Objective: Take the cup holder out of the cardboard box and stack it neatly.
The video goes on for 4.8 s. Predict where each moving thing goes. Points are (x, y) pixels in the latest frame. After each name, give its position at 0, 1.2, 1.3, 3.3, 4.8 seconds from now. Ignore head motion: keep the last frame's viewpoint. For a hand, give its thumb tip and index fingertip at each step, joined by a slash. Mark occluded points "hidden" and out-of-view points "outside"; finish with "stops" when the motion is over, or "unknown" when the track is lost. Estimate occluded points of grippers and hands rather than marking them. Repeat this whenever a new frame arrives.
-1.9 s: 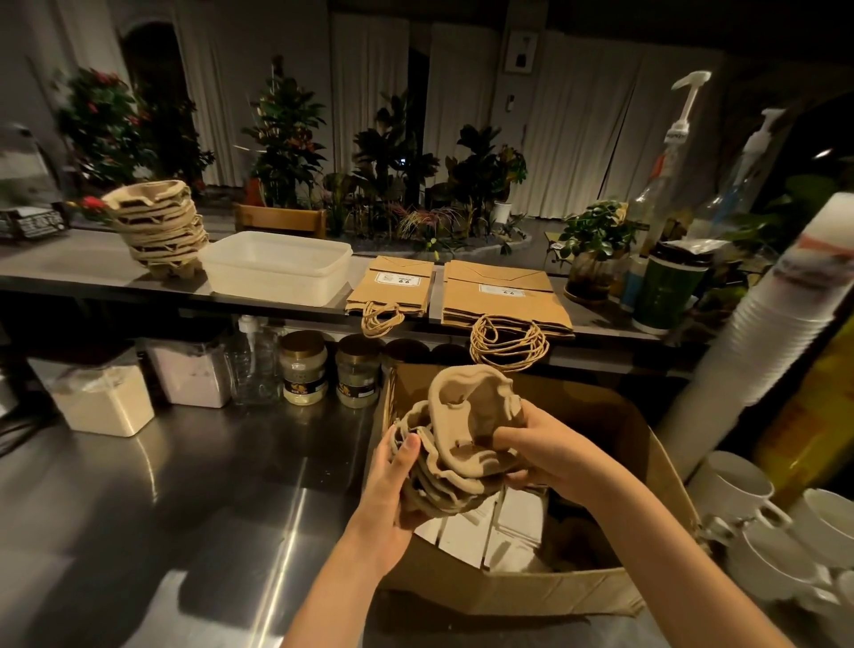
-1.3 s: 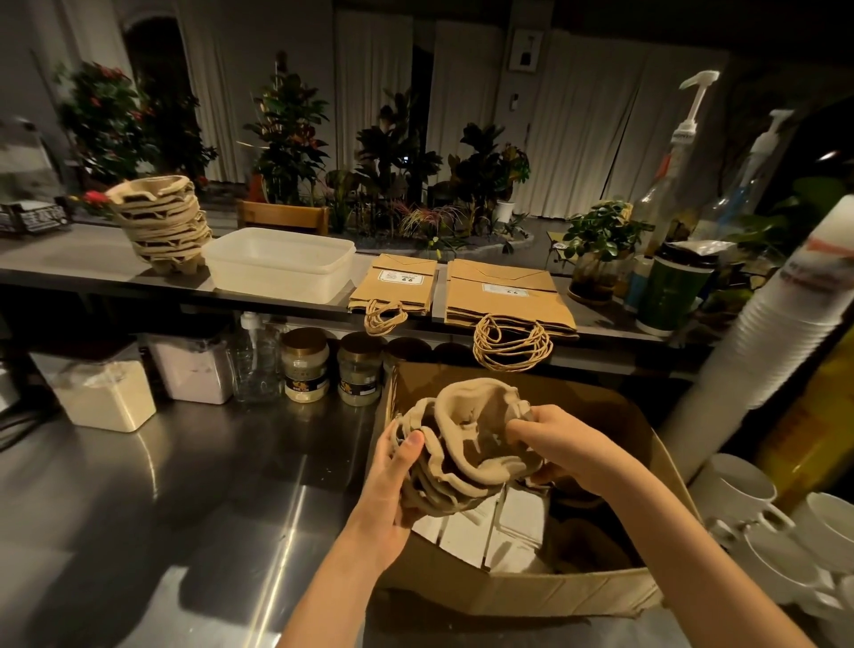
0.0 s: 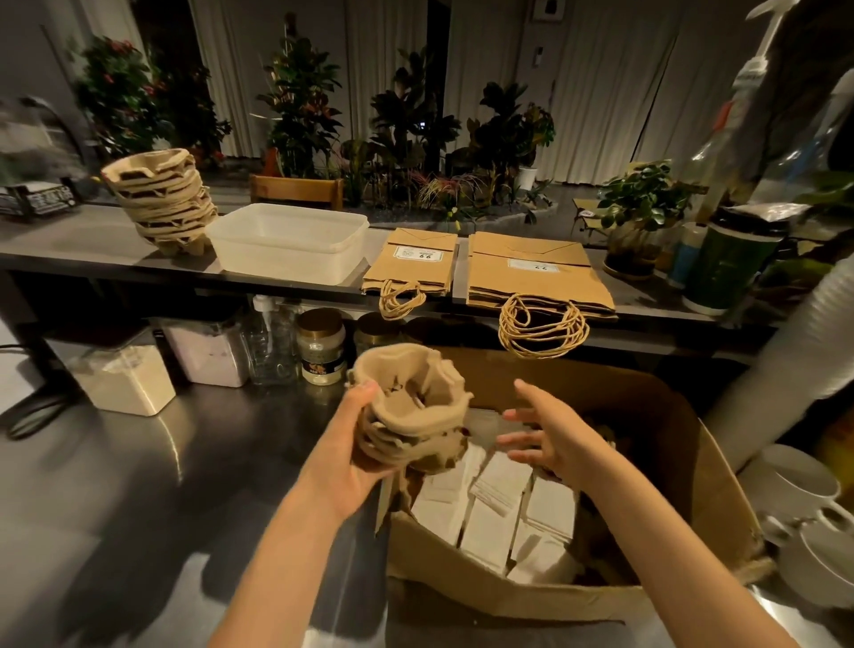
stack of pulp cup holders: (411, 408) (391, 406) (406, 409) (487, 413) (482, 413)
brown pulp cup holder: (411, 382) (392, 389) (407, 390) hidden hidden
brown pulp cup holder: hidden (479, 415) (502, 408) (491, 397) (486, 397)
brown pulp cup holder: hidden (590, 448) hidden (583, 454) (559, 430)
left hand: (377, 387)/(397, 384) (361, 389)/(374, 381) (374, 397)/(390, 381) (458, 390)/(477, 393) (455, 393)/(469, 395)
right hand: (511, 382)/(511, 393) (484, 406)/(480, 406) (504, 399)/(499, 392) (593, 438)/(626, 445) (572, 419)/(582, 419)

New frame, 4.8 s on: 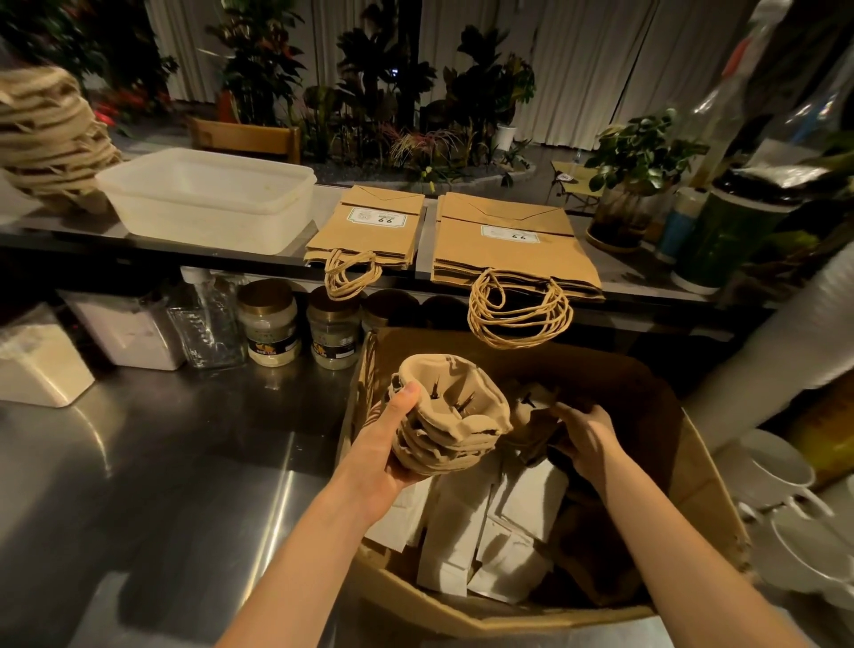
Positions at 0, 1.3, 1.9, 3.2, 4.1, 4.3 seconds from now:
stack of pulp cup holders: (447, 414) (447, 496) (451, 500) (471, 405) (441, 433) (428, 438)
brown pulp cup holder: (534, 417) (524, 404) (486, 453) (481, 378) (451, 394) (440, 395)
brown pulp cup holder: hidden hidden hidden (583, 481) (562, 392) (551, 362)
brown pulp cup holder: (590, 548) hidden hidden (589, 551) (618, 506) (619, 506)
left hand: (414, 391)/(433, 390) (443, 453)/(425, 433) (442, 454)/(430, 432) (418, 386)/(446, 386) (381, 421)/(405, 402) (378, 425)/(381, 408)
right hand: (549, 407)/(559, 405) (501, 477)/(472, 424) (462, 496)/(446, 416) (587, 519)/(579, 480) (594, 433)/(582, 411) (595, 414)/(575, 381)

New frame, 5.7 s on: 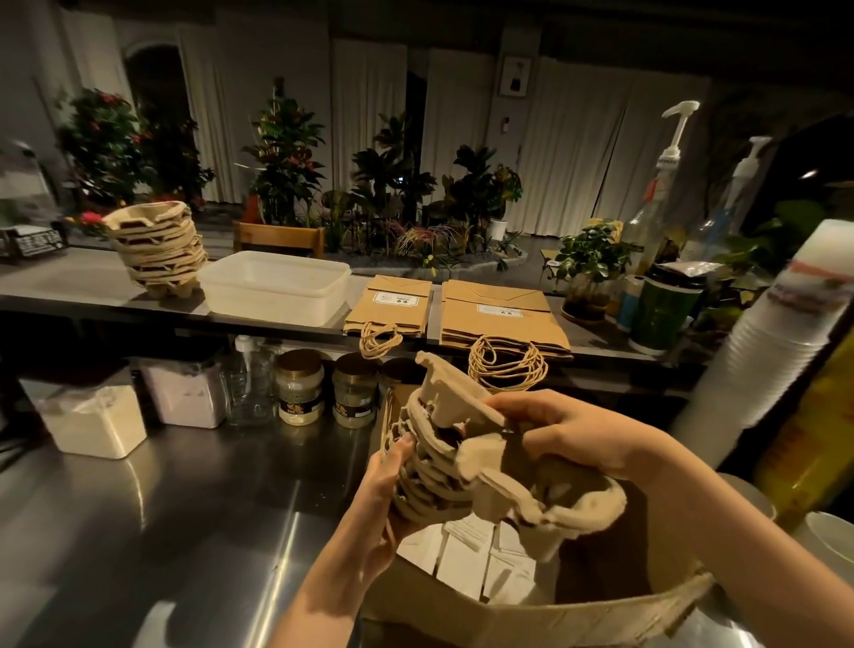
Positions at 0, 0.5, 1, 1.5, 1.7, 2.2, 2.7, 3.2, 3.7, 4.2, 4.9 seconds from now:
stack of pulp cup holders: (430, 470) (447, 473) (435, 460) (456, 481) (468, 471) (431, 421) (314, 360) (141, 212) (104, 146) (116, 165) (134, 190)
brown pulp cup holder: (458, 401) (456, 427) (433, 412) hidden hidden hidden hidden hidden hidden hidden hidden
brown pulp cup holder: (550, 494) (557, 539) (543, 437) (479, 410) (481, 422) (436, 374) hidden hidden hidden hidden hidden
left hand: (415, 436)/(426, 439) (410, 447)/(433, 468) (399, 438)/(429, 453) (415, 450)/(437, 461) (422, 448)/(439, 457) (376, 405)/(426, 419) (231, 315)/(297, 338) (66, 169)/(118, 196) (34, 85)/(91, 127) (57, 116)/(99, 146) (84, 149)/(116, 178)
right hand: (512, 450)/(466, 412) (515, 464)/(457, 448) (540, 393)/(508, 369) (491, 378)/(470, 364) (490, 383)/(466, 366) (484, 365)/(449, 403) (346, 307)/(332, 347) (160, 157)/(169, 206) (102, 91)/(130, 135) (120, 119)/(149, 152) (146, 150)/(168, 185)

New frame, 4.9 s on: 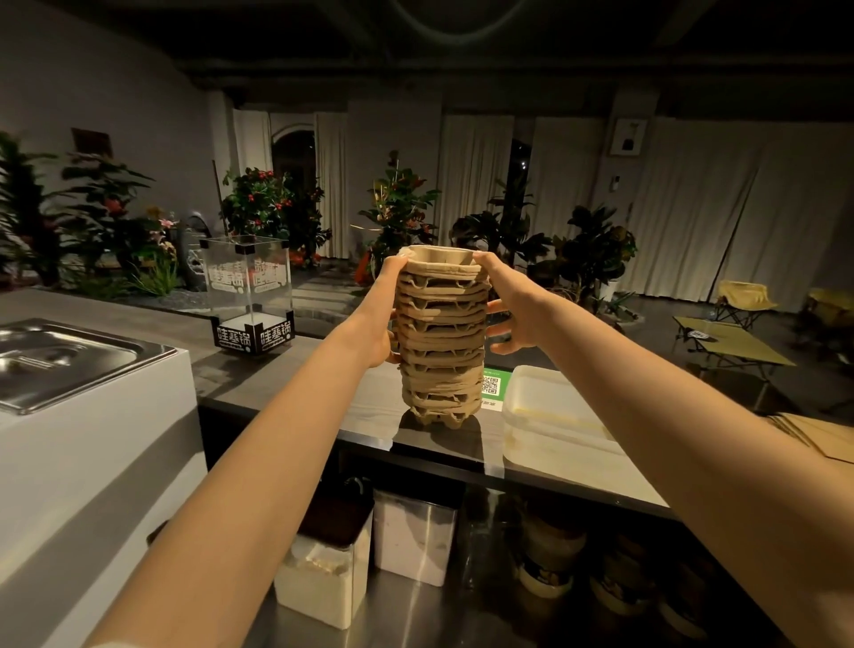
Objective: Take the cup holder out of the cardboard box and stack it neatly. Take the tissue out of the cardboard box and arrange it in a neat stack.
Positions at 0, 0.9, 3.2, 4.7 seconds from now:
left hand: (411, 257)/(431, 290) (377, 239)/(386, 260) outside outside
right hand: (472, 256)/(470, 293) (491, 242)/(490, 274) outside unknown

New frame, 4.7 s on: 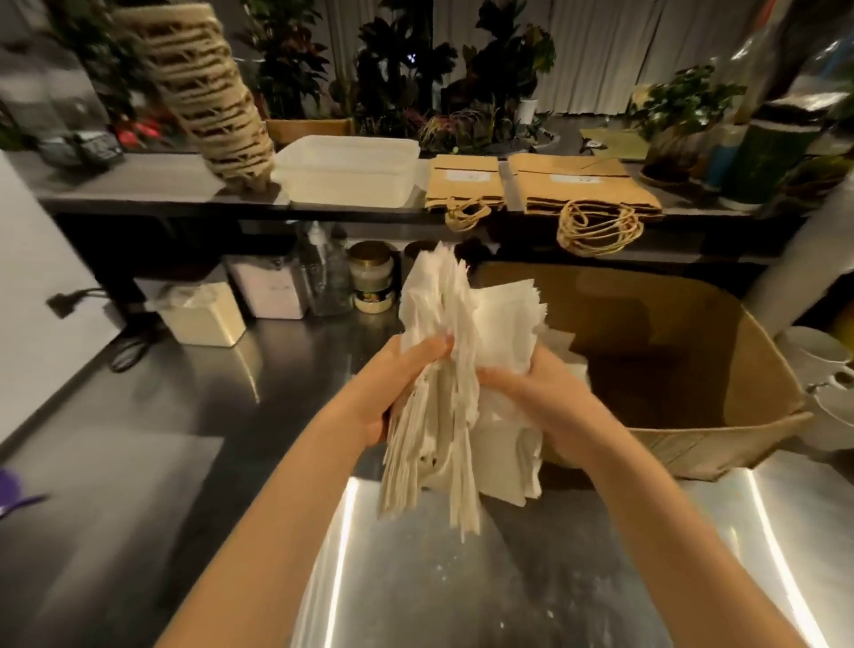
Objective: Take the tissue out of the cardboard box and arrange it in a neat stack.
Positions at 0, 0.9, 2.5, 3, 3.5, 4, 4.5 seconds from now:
large bundle of white tissues: (463, 387) (428, 544) stops
small bunch of white tissues: hidden (539, 359) (541, 369) (547, 364) (542, 390) (545, 391) (560, 333)
left hand: (452, 341)/(457, 339) (370, 421)/(377, 417) (540, 349)/(511, 344) (556, 348)/(534, 346) (540, 385)/(520, 368) (548, 383)/(525, 368) (586, 333)/(564, 340)
right hand: (459, 369)/(473, 331) (451, 459)/(456, 435) (560, 365)/(561, 357) (558, 364)/(559, 347) (564, 405)/(558, 383) (566, 394)/(564, 382) (579, 336)/(592, 322)

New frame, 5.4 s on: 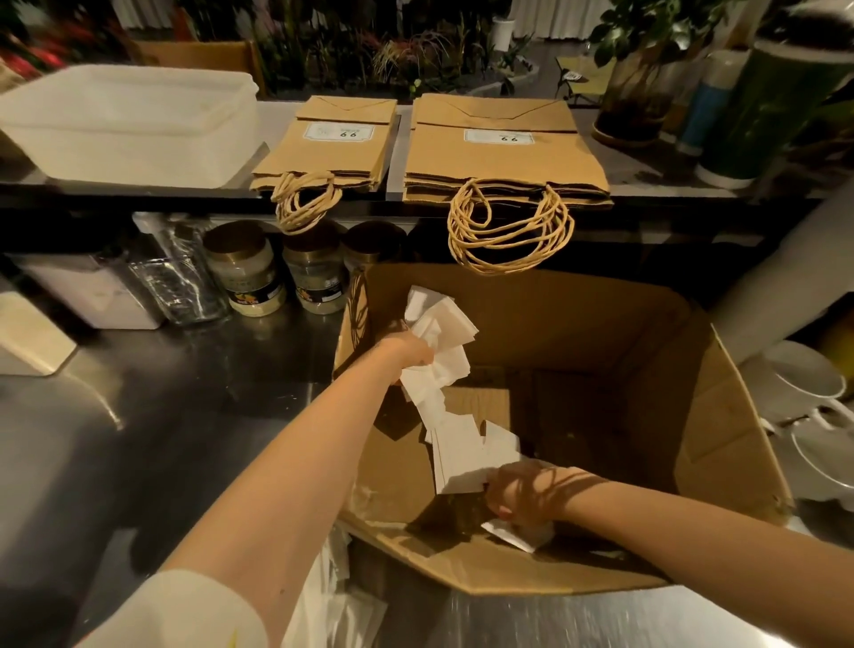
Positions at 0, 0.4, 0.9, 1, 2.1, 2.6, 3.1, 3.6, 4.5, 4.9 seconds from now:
small bunch of white tissues: (435, 347) (436, 352) (437, 353) (439, 351) (15, 436) (168, 593) (168, 589) stops
few loose white tissues: (514, 521) (484, 473) (480, 481) (484, 475) (208, 507) (257, 558) (261, 586) (292, 615) stops
left hand: (425, 354)/(415, 348) (426, 359)/(414, 353) (425, 361)/(404, 340) (431, 361)/(409, 343) (31, 461)/(58, 415) (172, 617)/(172, 554) (161, 584)/(127, 525) (227, 577)/(244, 588) outside outside
right hand: (519, 522)/(517, 514) (482, 465)/(473, 450) (467, 456)/(441, 440) (476, 443)/(451, 428) (199, 479)/(186, 431) (253, 597)/(264, 512) (256, 607)/(291, 530) (318, 639)/outside outside outside

